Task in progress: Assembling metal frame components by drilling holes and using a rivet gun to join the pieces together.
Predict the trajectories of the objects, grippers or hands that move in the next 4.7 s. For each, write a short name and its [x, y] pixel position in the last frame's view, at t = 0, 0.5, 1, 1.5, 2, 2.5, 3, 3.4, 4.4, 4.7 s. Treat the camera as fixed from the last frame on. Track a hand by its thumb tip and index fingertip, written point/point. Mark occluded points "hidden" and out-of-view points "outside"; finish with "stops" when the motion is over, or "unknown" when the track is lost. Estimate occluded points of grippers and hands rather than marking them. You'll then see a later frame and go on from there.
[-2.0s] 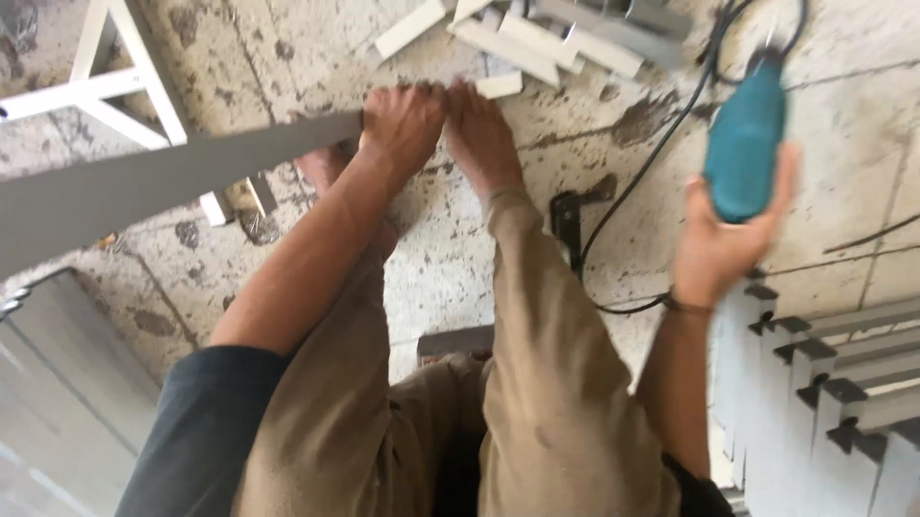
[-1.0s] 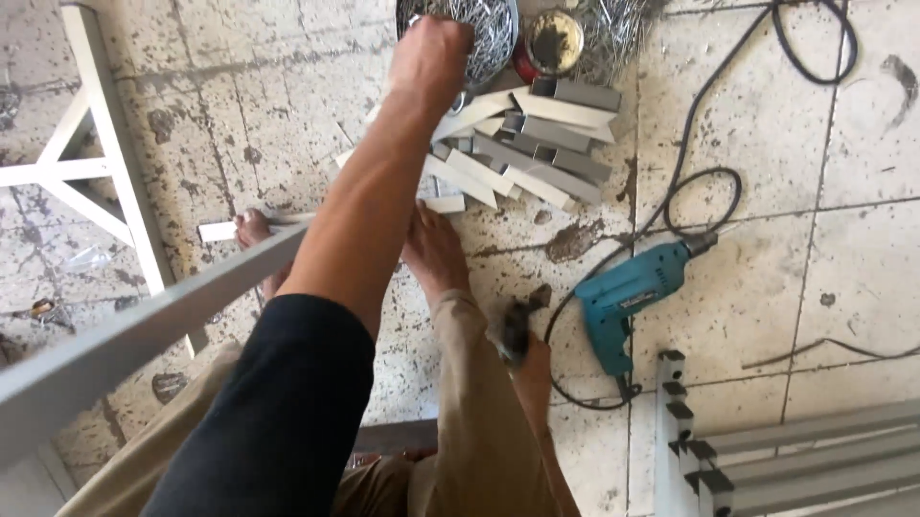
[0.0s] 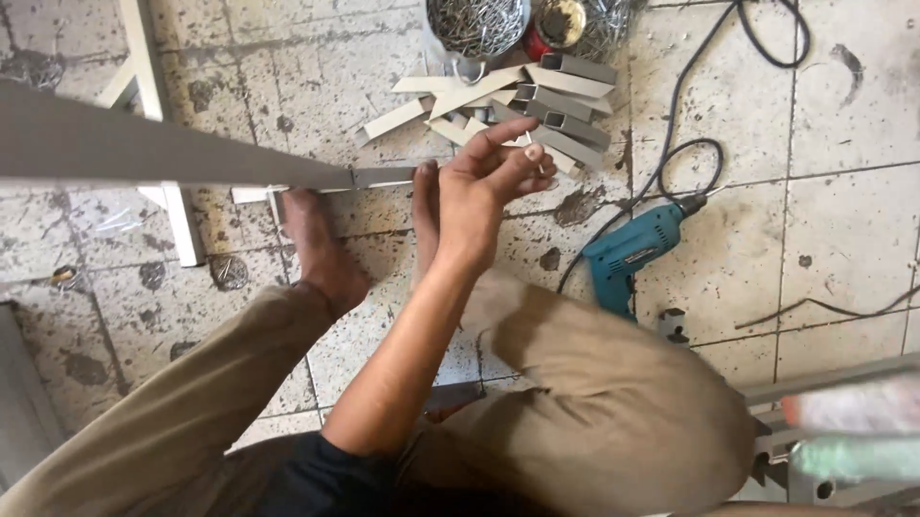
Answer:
hand rivet gun: [855, 431] [534, 254] [505, 247] [493, 212] [433, 214] [433, 197] [430, 199] [429, 192] [417, 187] [418, 190]
long gray metal tube: [165, 151] [165, 151] [165, 151] [165, 151] [165, 151] [165, 151] [165, 151] [107, 161] [164, 105] [182, 107]
small silver rivet: [530, 139] [472, 154] [460, 155] hidden hidden hidden hidden hidden hidden hidden
left hand: [534, 151]/[531, 122] [461, 155]/[451, 130] [448, 151]/[441, 138] [495, 161]/[456, 140] [412, 150]/[412, 150] [419, 163]/[410, 161] [422, 155]/[402, 164] [346, 175]/[316, 160] [357, 183]/[353, 160] [360, 182]/[355, 161]
right hand: [836, 396]/[875, 335] [550, 248]/[522, 229] [464, 264]/[460, 246] [463, 283]/[496, 229] [422, 216]/[422, 207] [412, 199]/[417, 198] [418, 191]/[420, 192] [405, 185]/[414, 176] [392, 195]/[433, 197] [381, 197]/[426, 202]

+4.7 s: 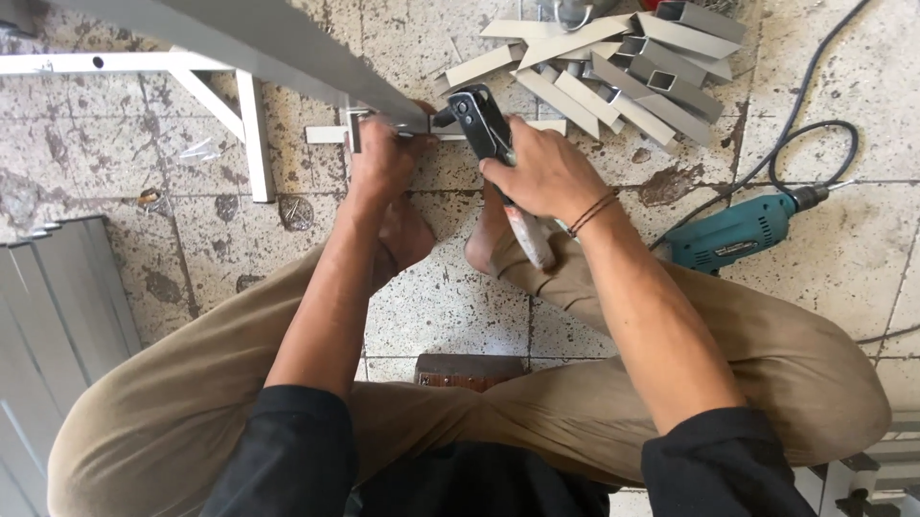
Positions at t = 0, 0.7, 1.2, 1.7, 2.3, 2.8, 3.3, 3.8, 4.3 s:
hand rivet gun: [497, 155] [492, 171] [499, 173] [502, 169] [506, 175] [503, 172] [507, 189] [498, 195] [507, 199]
long gray metal tube: [273, 43] [232, 60] [278, 29] stops
left hand: [433, 140]/[431, 117] [430, 139]/[409, 137] [415, 136]/[378, 121] [493, 115]/[412, 125] [495, 118]/[409, 127] [454, 121]/[405, 126] [426, 136]/[399, 114] [496, 138]/[411, 138] [501, 133]/[413, 136]
right hand: [459, 160]/[504, 169] [474, 176]/[495, 139] [482, 187]/[480, 166] [549, 231]/[534, 204] [513, 241]/[516, 229] [526, 242]/[528, 229] [495, 248]/[493, 248] [476, 258]/[473, 255] [492, 248]/[483, 256]

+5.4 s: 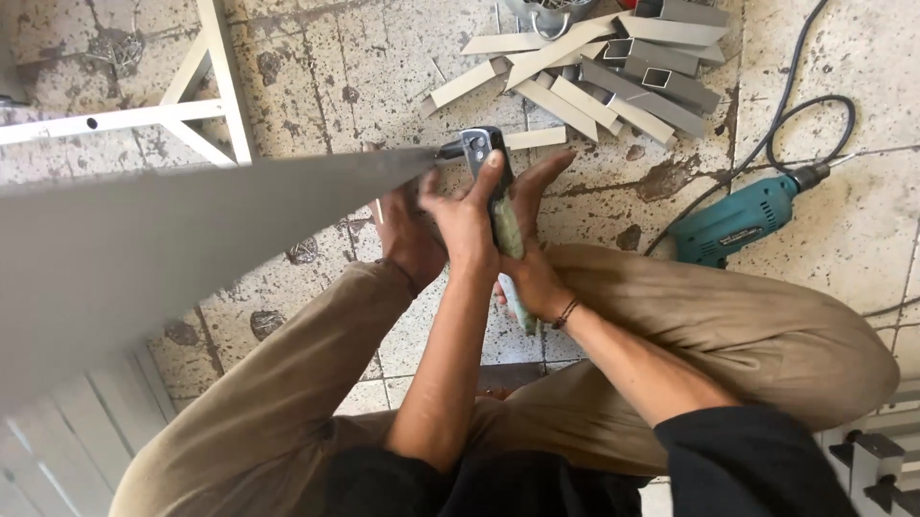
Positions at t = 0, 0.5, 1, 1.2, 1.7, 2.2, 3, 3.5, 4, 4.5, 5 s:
teal electric drill: [730, 223] [730, 223] [730, 223] [730, 223] [730, 223] [730, 223] [730, 223] [699, 209] [775, 237] [609, 162] [577, 135]
hand rivet gun: [500, 213] [534, 206] [609, 256] [606, 292] outside [560, 241] [562, 211] stops
long gray metal tube: [201, 237] [201, 237] [234, 329] [228, 283] [342, 104] [289, 117] [248, 226] [250, 259] [258, 179] [255, 255] [258, 241]
short gray metal brace: hidden hidden [477, 172] [484, 176] [461, 160] [455, 160] [447, 146] hidden hidden hidden hidden
left hand: [494, 159]/[431, 175] [552, 116]/[551, 155] [448, 192]/[372, 172] [447, 183]/[415, 159] [427, 164]/[403, 164] [432, 176]/[399, 178] [463, 140]/[459, 135] [470, 144]/[457, 137] stops
right hand: [484, 258]/[488, 267] [506, 260]/[527, 267] [563, 312]/[559, 283] [568, 330]/[563, 300] outside/[915, 260] [487, 227]/[495, 196] [549, 262]/[573, 251] [655, 234]/[738, 199] [810, 234]/[811, 241] [614, 202]/[625, 146] [580, 164]/[591, 117]

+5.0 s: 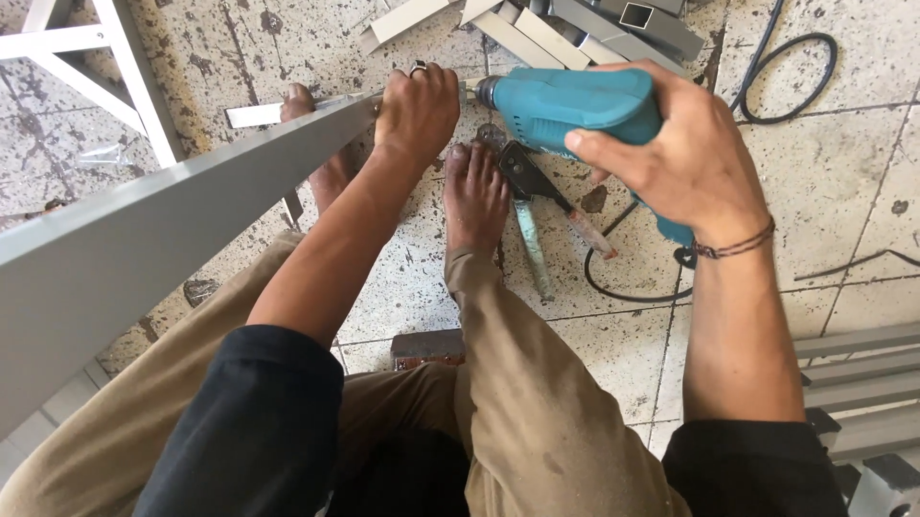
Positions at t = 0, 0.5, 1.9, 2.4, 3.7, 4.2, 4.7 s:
teal electric drill: [578, 112] [563, 94] [532, 79] [586, 105] [686, 204] stops
hand rivet gun: [535, 194] [535, 194] [535, 194] [535, 194] [531, 181] [533, 193] [627, 202]
long gray metal tube: [172, 223] [171, 230] [187, 183] [166, 209] [206, 265] stops
left hand: [438, 96]/[424, 87] [441, 96]/[427, 91] [444, 98]/[424, 89] [441, 95]/[428, 89] [488, 28]/[473, 11] outside outside
right hand: [575, 144]/[591, 80] [564, 126]/[586, 58] [520, 105]/[572, 73] [585, 161]/[620, 60] [524, 242]/[560, 180] [545, 213]/[558, 193] [638, 183]/[616, 170]

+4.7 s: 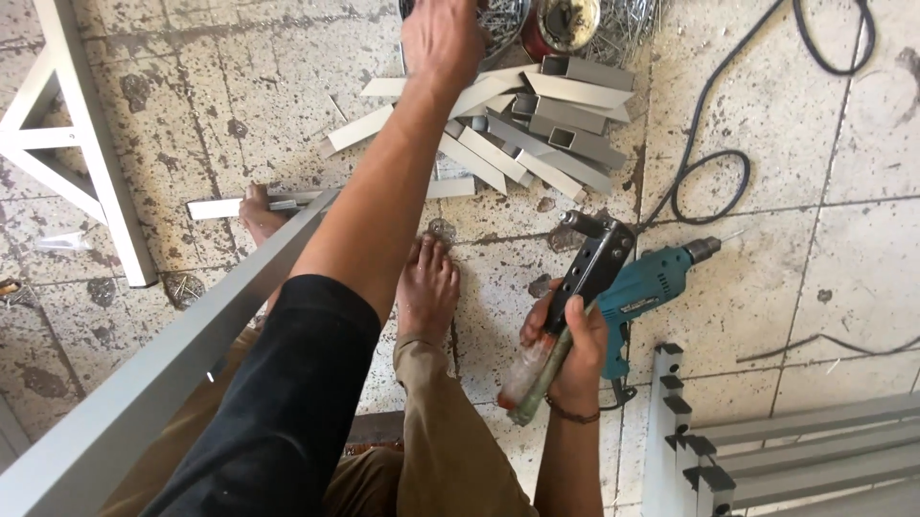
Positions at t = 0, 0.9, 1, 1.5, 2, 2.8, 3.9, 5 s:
hand rivet gun: [572, 302] [561, 293] [559, 289] [549, 280] [569, 237] [540, 281] [529, 288] [469, 246]
long gray metal tube: [172, 352] [172, 352] [172, 352] [172, 352] [172, 352] [172, 352] [172, 352] [145, 266]
small silver rivet: hidden hidden hidden hidden hidden [494, 193] [478, 207] hidden
left hand: [472, 21]/[471, 18] outside/[472, 6] outside/[477, 11] outside [503, 63]/[510, 45] [484, 192]/[480, 172] [488, 212]/[488, 174] [392, 202]/[387, 194]
right hand: [569, 301]/[552, 284] [557, 292]/[538, 278] [553, 287]/[534, 272] [542, 282]/[525, 266] [564, 246]/[544, 224] [480, 321]/[506, 275] [484, 326]/[492, 286] [445, 256]/[475, 230]

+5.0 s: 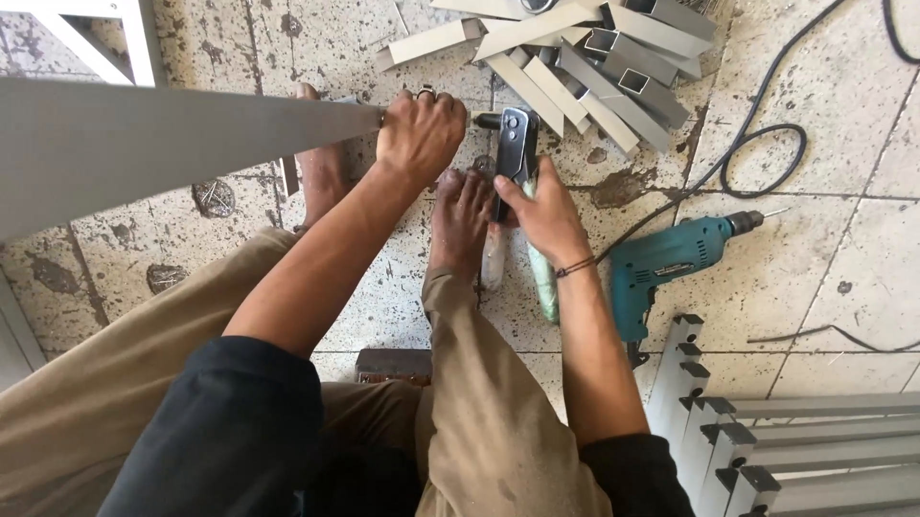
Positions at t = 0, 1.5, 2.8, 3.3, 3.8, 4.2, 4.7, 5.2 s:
hand rivet gun: [515, 180] [501, 192] [509, 188] [514, 189] [509, 186] [538, 204] [582, 287] [532, 281]
long gray metal tube: [180, 141] [157, 222] stops
left hand: [440, 121]/[436, 112] [533, 120]/[506, 143] [534, 117]/[485, 129] [553, 108]/[486, 126] [528, 113]/[466, 131] [565, 136]/[557, 170] [506, 191]/[499, 193] [423, 129]/[345, 85]
right hand: [498, 179]/[525, 161] [486, 239]/[484, 236] [473, 235]/[496, 238] [491, 240]/[495, 235] [474, 228]/[485, 226] [506, 253]/[503, 261] [543, 362]/[555, 350] [562, 218]/[570, 219]

